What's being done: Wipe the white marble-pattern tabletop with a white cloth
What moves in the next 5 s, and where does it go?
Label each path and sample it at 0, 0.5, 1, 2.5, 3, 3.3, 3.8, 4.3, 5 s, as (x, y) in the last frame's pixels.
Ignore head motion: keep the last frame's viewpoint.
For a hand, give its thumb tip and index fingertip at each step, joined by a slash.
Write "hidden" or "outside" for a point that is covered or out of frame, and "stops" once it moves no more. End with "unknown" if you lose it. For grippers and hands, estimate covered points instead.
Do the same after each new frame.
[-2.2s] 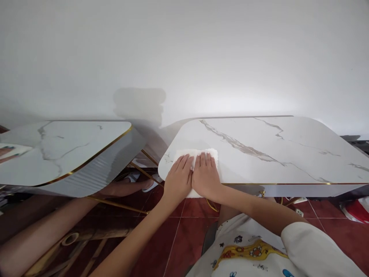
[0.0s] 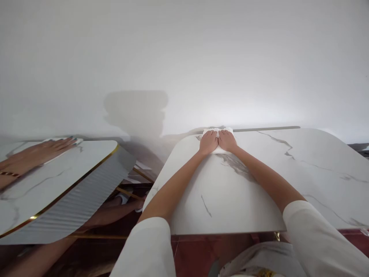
white cloth: (218, 140) (211, 171) (202, 204) (218, 137) (226, 137) (225, 146) (223, 184) (232, 207) (225, 154)
left hand: (215, 137)/(217, 134) (208, 168)/(212, 159) (198, 202)/(202, 185) (215, 131)/(217, 131) (223, 133)/(225, 132) (222, 142)/(225, 140) (220, 180)/(224, 169) (228, 205)/(231, 185) (221, 150)/(225, 147)
right hand: (219, 137)/(219, 134) (212, 168)/(213, 159) (202, 203)/(203, 184) (219, 131)/(220, 133) (227, 133)/(226, 132) (226, 143)/(225, 140) (224, 180)/(223, 168) (234, 205)/(229, 187) (227, 150)/(224, 148)

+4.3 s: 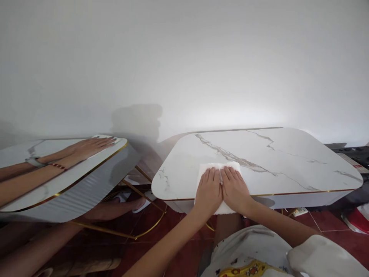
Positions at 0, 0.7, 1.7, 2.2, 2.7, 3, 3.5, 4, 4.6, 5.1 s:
white cloth: (221, 185) (218, 148) (219, 136) (222, 139) (218, 163) (214, 177) (230, 179) (221, 149) (217, 136) (225, 136)
left hand: (217, 183)/(221, 169) (214, 144)/(218, 143) (216, 131)/(217, 132) (219, 137)/(221, 136) (215, 160)/(218, 154) (211, 174)/(213, 164) (227, 174)/(230, 165) (218, 145)/(221, 143) (216, 131)/(217, 131) (223, 132)/(224, 132)
right hand: (222, 183)/(219, 171) (219, 144)/(218, 144) (219, 132)/(218, 132) (223, 137)/(222, 135) (219, 160)/(219, 153) (215, 174)/(214, 164) (232, 174)/(227, 165) (223, 146)/(220, 145) (219, 132)/(217, 132) (226, 132)/(224, 131)

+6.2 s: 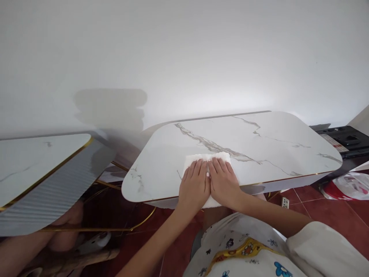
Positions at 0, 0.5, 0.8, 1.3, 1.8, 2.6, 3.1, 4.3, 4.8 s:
white cloth: (208, 177) (223, 173) (218, 149) (212, 124) (216, 121) (220, 123) (222, 141) (231, 143) (222, 124)
left hand: (206, 173)/(207, 161) (221, 167)/(221, 157) (215, 144)/(217, 141) (209, 120)/(212, 119) (214, 115)/(215, 116) (217, 120)/(220, 118) (220, 137)/(222, 135) (228, 138)/(230, 138) (219, 120)/(221, 120)
right hand: (210, 173)/(207, 160) (225, 168)/(221, 157) (220, 145)/(216, 140) (214, 119)/(213, 121) (218, 115)/(216, 118) (221, 120)/(220, 118) (223, 137)/(222, 133) (233, 138)/(229, 138) (224, 120)/(221, 118)

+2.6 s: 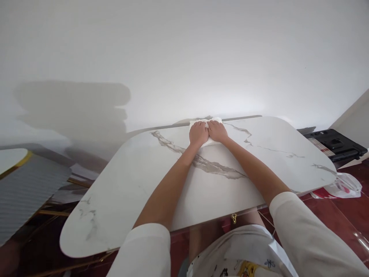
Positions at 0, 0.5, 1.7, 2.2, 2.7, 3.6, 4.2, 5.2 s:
white cloth: (208, 131) (210, 153) (221, 155) (210, 131) (211, 127) (222, 136) (218, 178) (231, 164)
left hand: (204, 127)/(207, 125) (207, 149)/(210, 145) (217, 150)/(220, 149) (206, 127)/(209, 127) (209, 122)/(211, 122) (218, 133)/(220, 131) (216, 176)/(218, 166) (226, 160)/(229, 157)
right hand: (209, 127)/(207, 124) (211, 149)/(209, 144) (222, 150)/(218, 149) (212, 127)/(208, 125) (213, 122)/(210, 122) (223, 133)/(220, 131) (220, 176)/(217, 164) (232, 160)/(227, 154)

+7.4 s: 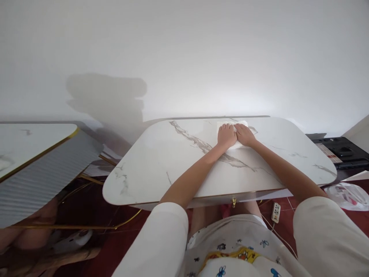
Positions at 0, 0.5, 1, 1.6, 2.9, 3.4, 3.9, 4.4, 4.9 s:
white cloth: (235, 135) (236, 167) (248, 176) (238, 136) (239, 124) (243, 133) (246, 156) (257, 177) (258, 154)
left hand: (233, 132)/(234, 130) (235, 165)/(236, 156) (249, 174)/(246, 160) (236, 132)/(237, 131) (239, 120)/(239, 119) (243, 130)/(243, 128) (246, 153)/(246, 148) (260, 175)/(257, 161) (259, 151)/(257, 147)
right hand: (236, 131)/(232, 127) (238, 163)/(233, 152) (251, 172)/(244, 160) (239, 132)/(235, 130) (241, 120)/(238, 117) (245, 130)/(241, 125) (249, 151)/(243, 143) (262, 172)/(253, 160) (261, 148)/(254, 143)

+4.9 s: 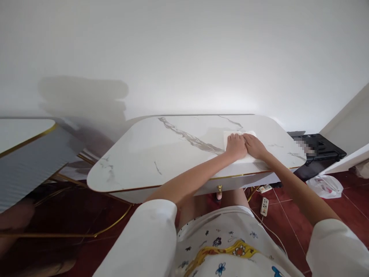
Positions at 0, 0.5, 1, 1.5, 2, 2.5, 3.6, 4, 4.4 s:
white cloth: (242, 147) (227, 125) (226, 121) (234, 120) (236, 128) (239, 145) (249, 148) (240, 130) (232, 122)
left hand: (243, 143)/(241, 140) (229, 121)/(228, 121) (227, 116)/(226, 117) (234, 115)/(233, 115) (237, 123)/(236, 122) (241, 142)/(239, 137) (250, 145)/(248, 140) (241, 126)/(240, 126) (233, 118)/(233, 118)
right hand: (244, 141)/(239, 137) (230, 122)/(227, 119) (228, 117)/(226, 116) (235, 116)/(232, 114) (238, 123)/(234, 121) (242, 141)/(236, 135) (251, 143)/(244, 138) (242, 126)/(238, 125) (235, 118)/(231, 116)

